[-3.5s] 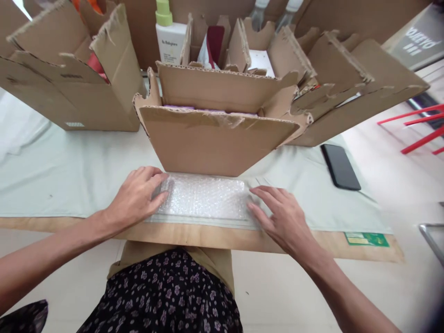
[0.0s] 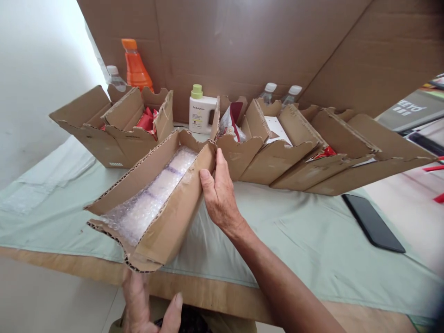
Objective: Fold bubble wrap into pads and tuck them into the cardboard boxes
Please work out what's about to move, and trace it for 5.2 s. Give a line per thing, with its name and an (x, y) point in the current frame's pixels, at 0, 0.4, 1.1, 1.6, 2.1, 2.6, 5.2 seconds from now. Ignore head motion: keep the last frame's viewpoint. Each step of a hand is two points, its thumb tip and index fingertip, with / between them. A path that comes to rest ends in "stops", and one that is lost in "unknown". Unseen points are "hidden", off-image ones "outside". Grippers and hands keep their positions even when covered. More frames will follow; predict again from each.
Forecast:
cardboard box with pale pink packs: (158, 202) (165, 186) (196, 136) (193, 121) stops
cardboard box with red snack bags: (141, 125) (141, 125) (141, 125) (141, 125) (131, 126) (192, 201) (249, 178)
left hand: (175, 282)/(135, 246) (188, 275)/(157, 240) (209, 188)/(196, 156) (147, 201)/(139, 183) (115, 193)/(98, 179) (125, 220)/(111, 195) (138, 238)/(145, 228)
right hand: (202, 168)/(215, 146) (202, 172)/(205, 148) (210, 181)/(207, 174) (201, 185)/(197, 177) (150, 138)/(148, 143) (271, 208)/(274, 179) (247, 218)/(253, 215)

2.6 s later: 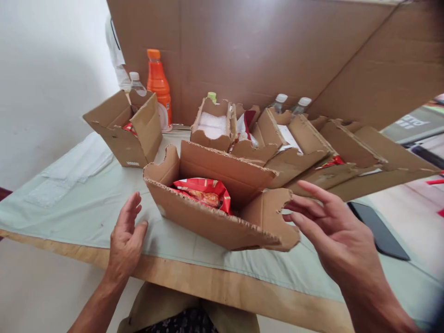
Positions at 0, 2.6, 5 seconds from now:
cardboard box with red snack bags: (216, 202) (263, 183) (257, 188)
short bubble wrap sheet: hidden (168, 225) (109, 183)
left hand: (148, 216)/(135, 192) (162, 234)/(167, 225) (78, 168)/(72, 174)
right hand: (292, 211)/(294, 185) (260, 221)/(265, 219) unknown

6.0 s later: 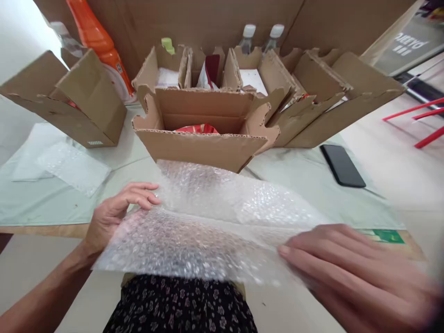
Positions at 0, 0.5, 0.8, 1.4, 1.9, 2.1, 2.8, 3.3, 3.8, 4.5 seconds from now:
long bubble wrap sheet: (208, 225) (215, 223) (219, 206) (217, 206) (203, 217) (175, 222) (123, 188) (123, 177) (125, 185) (125, 193)
left hand: (151, 208)/(153, 211) (157, 218)/(159, 217) (159, 207)/(155, 189) (160, 207)/(154, 213) (135, 194)/(127, 180) (121, 181)/(120, 165) (100, 220)/(130, 195) (127, 203)/(127, 189) (122, 218)/(129, 211) (123, 220)/(126, 205)
right hand: (302, 262)/(280, 259) (294, 240)/(282, 224) (282, 205)/(294, 187) (271, 210)/(273, 214) (251, 233)/(258, 207) (218, 266)/(209, 241) (137, 250)/(138, 220) (152, 208)/(141, 199) (149, 209)/(143, 208) (146, 212)/(139, 210)

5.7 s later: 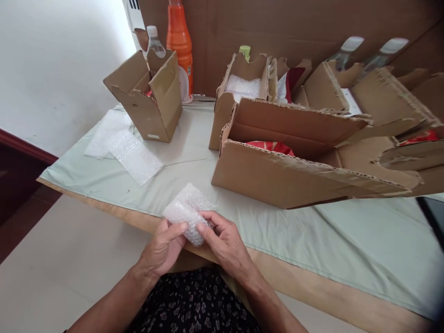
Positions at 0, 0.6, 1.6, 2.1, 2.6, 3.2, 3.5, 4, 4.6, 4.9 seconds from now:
cardboard box with red snack bags: (298, 159) (298, 159) (298, 159) (298, 159) (298, 159) (304, 217) (278, 163) (221, 184) (194, 156) (180, 125)
long bubble wrap sheet: (189, 213) (225, 239) hidden hidden (321, 164) (321, 164) (321, 164) (321, 164) (321, 164) hidden
left hand: (190, 218)/(196, 201) (214, 242)/(218, 221) (240, 164)/(260, 158) (242, 165)/(261, 158) (230, 169)/(228, 124) (225, 242)/(215, 211) (211, 220)/(197, 182) (176, 175)/(170, 148) (163, 187)/(174, 167) (145, 128)/(168, 129)
right hand: (199, 221)/(193, 215) (219, 258)/(223, 223) unknown

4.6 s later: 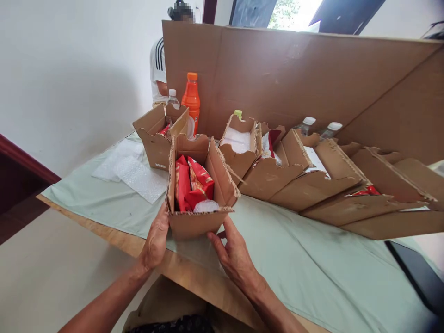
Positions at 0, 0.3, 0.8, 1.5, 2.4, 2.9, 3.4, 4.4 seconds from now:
cardboard box with red snack bags: (199, 190) (189, 163) (196, 154) (203, 143) stops
cardboard box with red and pink packets: (160, 134) (160, 134) (160, 134) (160, 134) (173, 178) (211, 208) (249, 220) (280, 215)
short bubble wrap sheet: (141, 179) (141, 179) (141, 179) (141, 179) (141, 179) (141, 179) (141, 179) (136, 211)
left hand: (169, 214)/(178, 196) (160, 163)/(176, 162) (182, 180)/(182, 174) (152, 158)/(139, 137) (190, 205)/(189, 211) unknown
right hand: (212, 231)/(209, 209) (204, 202)/(208, 178) (203, 191)/(206, 174) (204, 196)/(199, 187) (216, 197)/(210, 190) (270, 236)/(266, 214) unknown

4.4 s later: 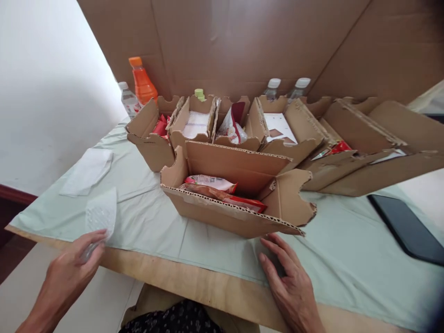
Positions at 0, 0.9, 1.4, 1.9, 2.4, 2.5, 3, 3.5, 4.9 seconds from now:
cardboard box with red and pink packets: (232, 194) (232, 194) (226, 192) (248, 182) stops
short bubble wrap sheet: (100, 220) (239, 262) (239, 259) (239, 259) (239, 263) (238, 264) (230, 267) (226, 265) (227, 262)
left hand: (103, 247)/(108, 240) (192, 277)/(210, 274) (191, 213)/(187, 195) (207, 214)/(201, 182) (196, 246)/(193, 249) (192, 248)/(189, 251) (176, 253)/(180, 248) (186, 273)/(196, 273) (190, 236)/(194, 221)
right hand: (264, 255)/(260, 242) (281, 310)/(275, 277) (256, 221)/(254, 211) (274, 212)/(272, 205) (288, 273)/(287, 274) (291, 276)/(292, 276) (298, 288)/(292, 287) (272, 300)/(263, 287) (283, 247)/(279, 238)

